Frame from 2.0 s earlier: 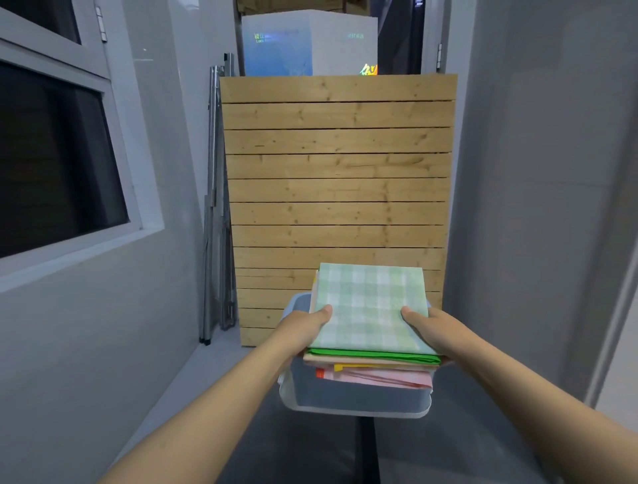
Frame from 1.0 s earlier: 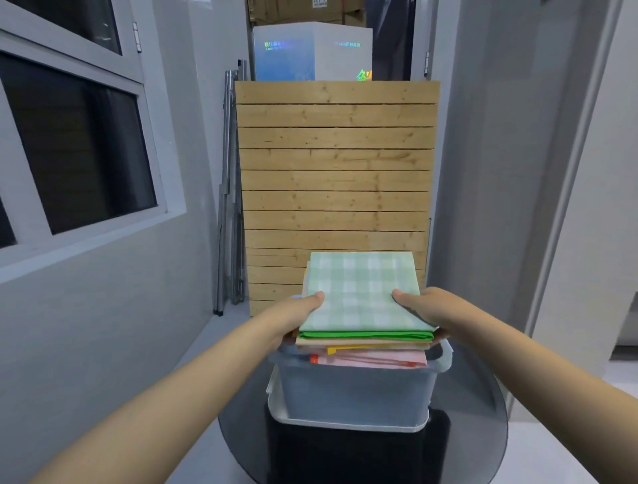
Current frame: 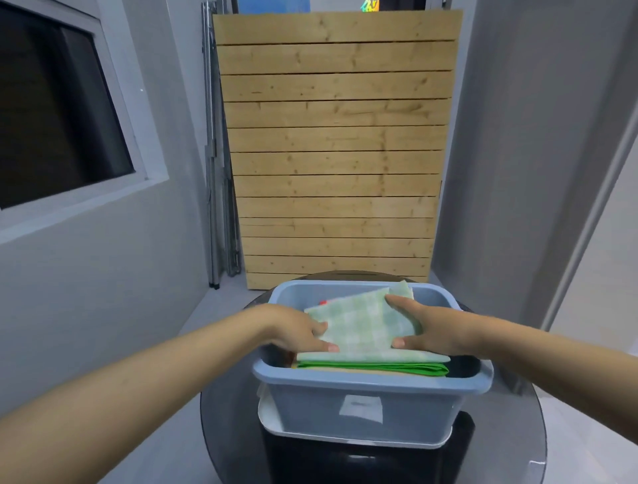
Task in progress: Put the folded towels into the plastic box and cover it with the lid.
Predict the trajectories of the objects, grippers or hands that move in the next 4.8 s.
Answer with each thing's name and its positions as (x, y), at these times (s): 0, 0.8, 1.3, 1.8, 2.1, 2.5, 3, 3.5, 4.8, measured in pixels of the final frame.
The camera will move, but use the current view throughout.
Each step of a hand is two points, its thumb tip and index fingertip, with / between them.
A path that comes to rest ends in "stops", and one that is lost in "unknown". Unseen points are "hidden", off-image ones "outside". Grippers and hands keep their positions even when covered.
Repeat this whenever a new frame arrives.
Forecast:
stack of folded towels: (367, 331) (368, 338) (368, 348) (366, 353) (366, 350) (365, 346) (362, 262) stops
blue plastic box: (367, 371) (367, 371) (367, 371) (367, 371) (367, 371) (367, 371) (363, 348) (366, 361) (352, 252)
left hand: (337, 342)/(324, 316) (357, 347)/(348, 322) (356, 365)/(362, 325) (360, 364)/(363, 311) (369, 350)/(363, 314) (366, 333)/(356, 308) (282, 321)/(285, 287) (266, 324)/(282, 292) (296, 248)/(287, 243)
right hand: (390, 340)/(387, 295) (373, 354)/(378, 312) (382, 369)/(366, 321) (385, 373)/(366, 324) (364, 363)/(364, 321) (363, 329)/(368, 316) (425, 321)/(427, 292) (449, 327)/(450, 290) (395, 252)/(416, 239)

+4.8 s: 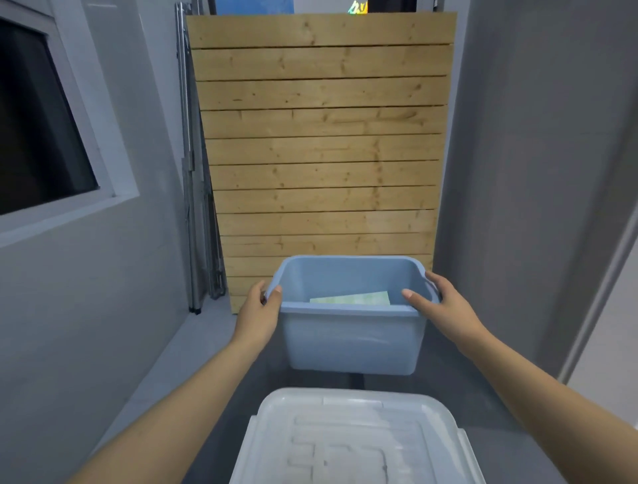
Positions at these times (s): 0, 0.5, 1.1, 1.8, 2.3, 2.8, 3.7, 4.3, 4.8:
blue plastic box: (352, 313) (354, 334) stops
white plastic lid: (355, 454) (357, 474) (352, 376) (353, 250) (350, 264) (350, 283) (351, 281) stops
left hand: (278, 284)/(267, 276) (269, 404)/(246, 411) (238, 327)/(247, 342) (222, 211)/(239, 245) (266, 259)/(259, 255) (268, 282)/(276, 275) (278, 275)/(278, 280) (271, 276)/(275, 283) (284, 266)/(284, 277)
right hand: (403, 289)/(426, 269) (438, 415)/(459, 437) (481, 317)/(454, 321) (476, 216)/(491, 269) (426, 272)/(432, 260) (428, 281)/(419, 274) (424, 276)/(428, 292) (428, 273)/(433, 289) (426, 272)/(424, 285)

